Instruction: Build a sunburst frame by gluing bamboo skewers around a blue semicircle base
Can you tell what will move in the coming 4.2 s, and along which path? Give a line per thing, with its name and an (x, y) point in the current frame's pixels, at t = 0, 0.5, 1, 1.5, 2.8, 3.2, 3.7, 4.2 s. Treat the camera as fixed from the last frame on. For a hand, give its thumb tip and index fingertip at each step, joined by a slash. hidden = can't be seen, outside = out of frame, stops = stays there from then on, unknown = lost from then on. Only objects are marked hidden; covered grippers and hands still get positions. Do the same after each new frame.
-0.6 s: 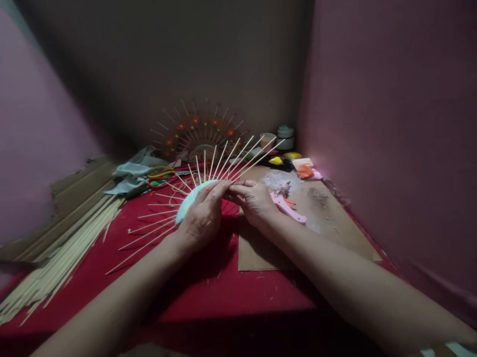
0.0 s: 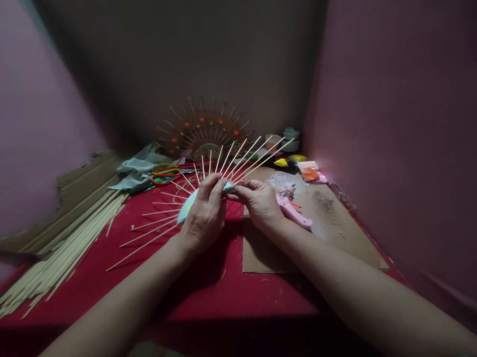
blue semicircle base with radiating bamboo skewers: (201, 201) (200, 204) (204, 208) (203, 209) stops
pink hot glue gun: (291, 211) (291, 211) (291, 211) (286, 206) (294, 216) (287, 216) (286, 217) (283, 219)
left hand: (224, 198)/(231, 179) (223, 199)/(232, 185) (233, 207)/(239, 196) (226, 203)/(233, 198) (229, 206)/(234, 196) stops
right hand: (232, 185)/(236, 187) (233, 189)/(235, 191) (237, 201)/(237, 201) (277, 199)/(275, 196) (275, 229)/(274, 237) (269, 230)/(271, 239) (268, 231)/(262, 228) (266, 232)/(255, 212)

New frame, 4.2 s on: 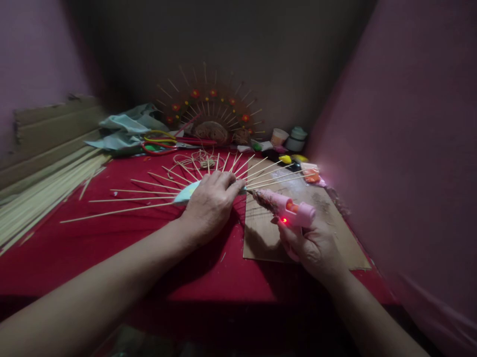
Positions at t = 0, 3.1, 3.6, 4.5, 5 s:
pink hot glue gun: (289, 212) hidden (245, 178) (244, 193) (245, 193)
left hand: (236, 191)/(243, 184) (245, 206)/(246, 206) (255, 195)/(263, 194) (246, 208)/(251, 212) (247, 208)/(252, 213)

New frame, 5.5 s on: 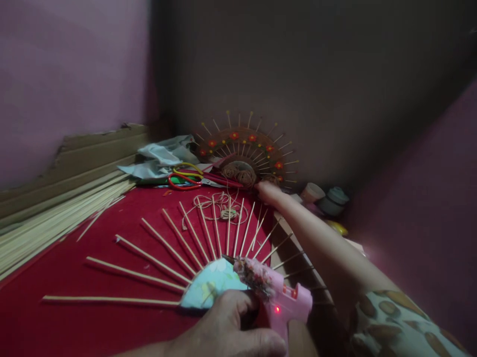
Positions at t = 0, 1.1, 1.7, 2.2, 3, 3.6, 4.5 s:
pink hot glue gun: (280, 297) (278, 295) (287, 320) (282, 305) (295, 341) (298, 339) outside
left hand: (283, 353)/outside (293, 336)/(289, 331) outside (296, 354)/(290, 342) outside outside outside
right hand: (253, 197)/(254, 193) outside unknown

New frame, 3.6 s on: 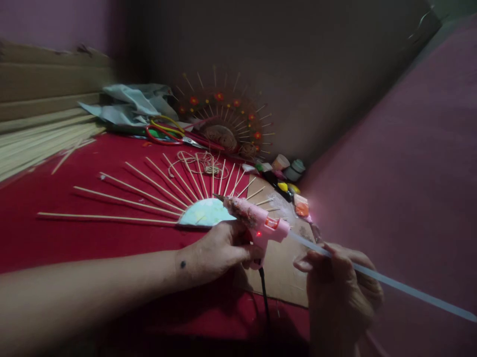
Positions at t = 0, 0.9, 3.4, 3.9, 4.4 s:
pink hot glue gun: (262, 226) (270, 238) (286, 253) hidden hidden
long translucent glue stick: (369, 272) (347, 289) (362, 302) hidden hidden
left hand: (266, 254)/(265, 248) (266, 268)/(273, 264) (232, 227)/(234, 209) stops
right hand: (330, 254)/(329, 253) (253, 257)/(249, 253) (275, 262)/(272, 265) unknown

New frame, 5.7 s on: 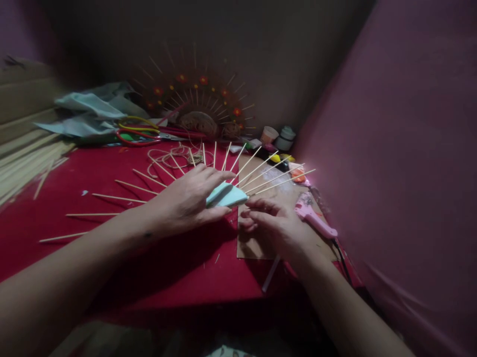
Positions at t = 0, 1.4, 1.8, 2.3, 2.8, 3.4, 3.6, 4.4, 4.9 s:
blue semicircle base with radiating bamboo skewers: (212, 196) (225, 196) (228, 195) (229, 192) stops
left hand: (229, 207)/(235, 181) (255, 181)/(247, 188) (258, 187)/(248, 194) (254, 186)/(253, 189) (236, 207)/(243, 181) (229, 195)/(242, 177) (228, 196)/(240, 177) (229, 196)/(246, 177) (223, 201)/(252, 183)
right hand: (249, 209)/(248, 206) (240, 187)/(237, 189) (236, 183)/(235, 188) (237, 189)/(239, 192) (237, 187)/(239, 184) (260, 176)/(251, 184) (259, 179)/(256, 185) (254, 180)/(253, 185) (254, 182)/(254, 186)

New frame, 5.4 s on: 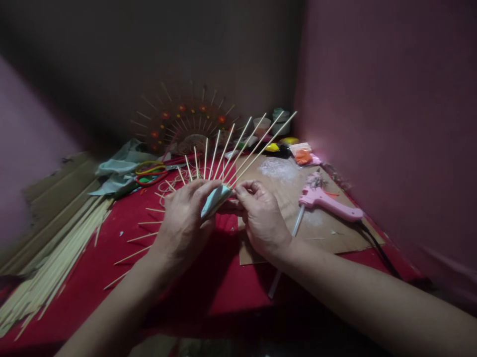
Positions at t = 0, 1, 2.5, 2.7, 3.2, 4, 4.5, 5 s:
blue semicircle base with radiating bamboo skewers: (206, 201) (208, 204) (189, 205) (186, 205) (179, 205) (179, 192) (197, 187) (189, 174)
left hand: (209, 209)/(221, 186) (216, 210)/(227, 185) (197, 214)/(220, 203) (196, 215)/(216, 203) (197, 216)/(215, 204) (191, 202)/(201, 180) (212, 210)/(223, 191) (202, 176)/(211, 177)
right hand: (235, 185)/(239, 187) (232, 188)/(234, 194) (225, 211)/(213, 191) (223, 215)/(209, 194) (218, 217)/(209, 199) (218, 219)/(208, 194) (222, 188)/(219, 183) (215, 164)/(216, 159)

